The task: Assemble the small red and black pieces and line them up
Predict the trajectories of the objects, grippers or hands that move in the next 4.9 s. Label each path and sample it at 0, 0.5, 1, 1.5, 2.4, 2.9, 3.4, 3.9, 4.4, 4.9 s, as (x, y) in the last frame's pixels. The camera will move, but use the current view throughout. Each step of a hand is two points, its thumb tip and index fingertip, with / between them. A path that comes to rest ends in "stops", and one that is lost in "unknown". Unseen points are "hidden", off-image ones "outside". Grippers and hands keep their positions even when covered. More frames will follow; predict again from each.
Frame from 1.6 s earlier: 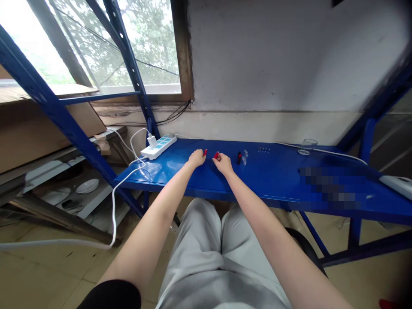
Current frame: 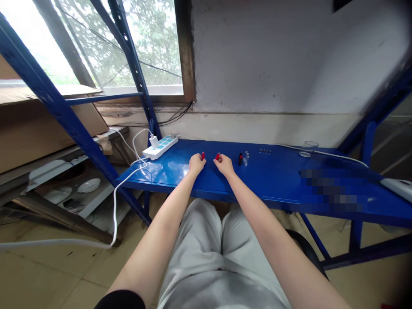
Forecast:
small red piece: (218, 157) (217, 157) (217, 157) (216, 158) (207, 155) stops
left hand: (203, 160)/(203, 161) (203, 161)/(202, 161) (204, 160)/(202, 161) (203, 159)/(201, 160) (192, 155)/(194, 158) (192, 155)/(194, 158) (192, 155)/(194, 158) (225, 163)/(229, 158) (238, 166)/(242, 157) (231, 163)/(233, 162)
right hand: (215, 160)/(217, 162) (215, 160)/(217, 162) (215, 160)/(216, 162) (213, 161)/(215, 162) (206, 161)/(208, 160) (206, 161)/(208, 160) (209, 158)/(210, 155) (258, 151)/(256, 151) (253, 164)/(251, 164) (247, 166)/(247, 166)

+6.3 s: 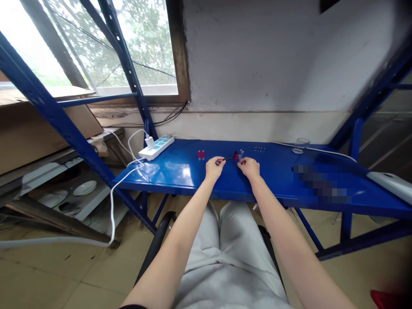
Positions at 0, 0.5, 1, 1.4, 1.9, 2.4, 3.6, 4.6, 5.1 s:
small black piece: (227, 160) (228, 160) (230, 162) (231, 162) (229, 163) (229, 164) (226, 159) (208, 155) (208, 154)
small clear tube: (239, 160) (234, 161) (233, 162) (233, 163) (231, 164) (231, 164) hidden hidden hidden
left hand: (224, 161)/(225, 159) (224, 160)/(225, 156) (230, 165)/(232, 156) (229, 164)/(231, 156) (227, 164)/(228, 161) (228, 165)/(229, 163) (203, 155)/(204, 154) (195, 158)/(196, 157) (195, 158)/(197, 157)
right hand: (239, 163)/(240, 165) (237, 165)/(237, 166) (235, 164)/(236, 166) (232, 165)/(235, 166) (232, 166)/(232, 167) (232, 166)/(232, 167) (222, 162)/(226, 164) (208, 160)/(209, 160) (207, 160)/(208, 159)

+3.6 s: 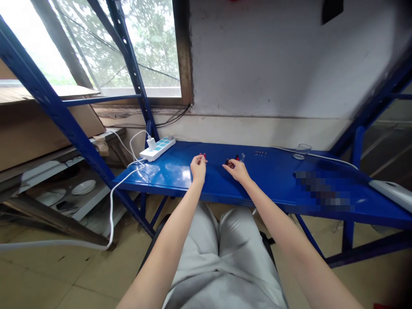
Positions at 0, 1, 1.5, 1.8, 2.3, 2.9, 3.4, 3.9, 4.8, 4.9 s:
small black piece: (227, 162) (209, 158) stops
small red piece: (238, 158) (238, 158) (238, 158) (238, 158) (238, 158) (234, 161) (231, 163) (225, 161) stops
left hand: (204, 158)/(205, 157) (196, 160)/(197, 160) (196, 160)/(198, 160) (197, 160)/(198, 160) (226, 167)/(231, 162) (233, 165)/(238, 159) (229, 164)/(229, 164) (222, 163)/(222, 163) stops
right hand: (223, 166)/(227, 168) (208, 163)/(209, 163) (207, 163)/(209, 163) (210, 162)/(211, 162) (258, 156)/(254, 157) (244, 167)/(242, 168) (241, 166)/(238, 166) (241, 165)/(238, 166) (239, 160)/(240, 162) (239, 159)/(241, 161)

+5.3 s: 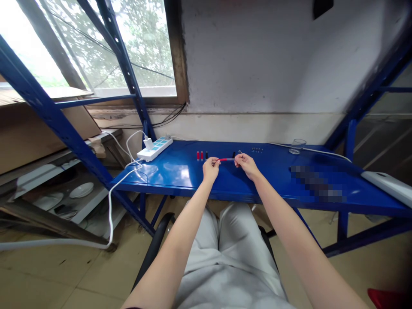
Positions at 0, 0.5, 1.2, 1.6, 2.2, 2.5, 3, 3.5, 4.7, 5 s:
small red piece: (223, 160) (228, 161) (227, 162) (228, 160) (214, 157) (211, 155) stops
small clear tube: (230, 160) (232, 161) (229, 165) (228, 165) hidden hidden hidden (210, 160) stops
left hand: (219, 161)/(219, 160) (225, 163)/(225, 162) (225, 160)/(223, 157) (225, 161)/(224, 157) (197, 159)/(201, 158) (199, 159)/(202, 158) (200, 159)/(203, 158) (200, 159)/(203, 158) (209, 159)/(212, 160) (210, 159)/(213, 162)
right hand: (235, 158)/(236, 159) (232, 160)/(233, 161) (229, 167)/(229, 165) (227, 168)/(229, 167) (213, 162)/(215, 162) (210, 161)/(212, 160) (209, 161)/(211, 161) (219, 161)/(219, 158) (231, 159)/(234, 158) (231, 159)/(233, 160)

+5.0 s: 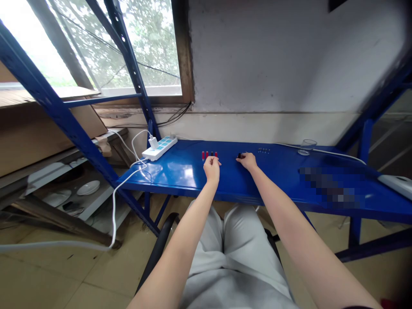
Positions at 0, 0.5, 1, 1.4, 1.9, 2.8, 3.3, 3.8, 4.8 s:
small black piece: (239, 155) (237, 162) (235, 162) (232, 162) stops
left hand: (216, 159)/(218, 162) (230, 167)/(234, 157) (231, 167)/(235, 159) (230, 166)/(232, 163) (230, 165)/(232, 163) (228, 162)/(228, 160) (232, 163)/(230, 162) (231, 165)/(230, 164) (228, 162)/(226, 161)
right hand: (237, 159)/(238, 160) (236, 165)/(237, 166) (236, 163)/(233, 161) (235, 164)/(229, 161) (234, 163)/(228, 160) (237, 161)/(235, 157) (239, 161)/(236, 157) (237, 164)/(231, 156) (233, 164)/(230, 160)

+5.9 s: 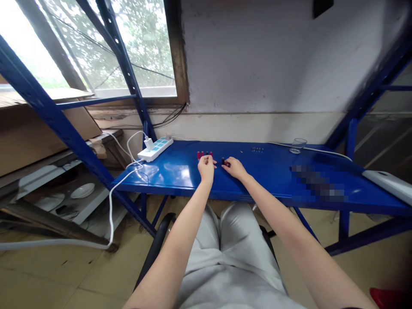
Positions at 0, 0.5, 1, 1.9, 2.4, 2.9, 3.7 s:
small black piece: (223, 160) (217, 157) stops
left hand: (211, 156)/(212, 157) (206, 158)/(207, 159) (206, 159)/(208, 160) (211, 159)/(212, 161) (221, 166)/(223, 167) (218, 164)/(219, 165) (206, 159)/(208, 161)
right hand: (223, 166)/(225, 166) (217, 162)/(218, 162) (216, 161)/(217, 161) (220, 164)/(221, 163) (226, 169)/(228, 172) (226, 168)/(229, 172) (224, 167)/(224, 167)

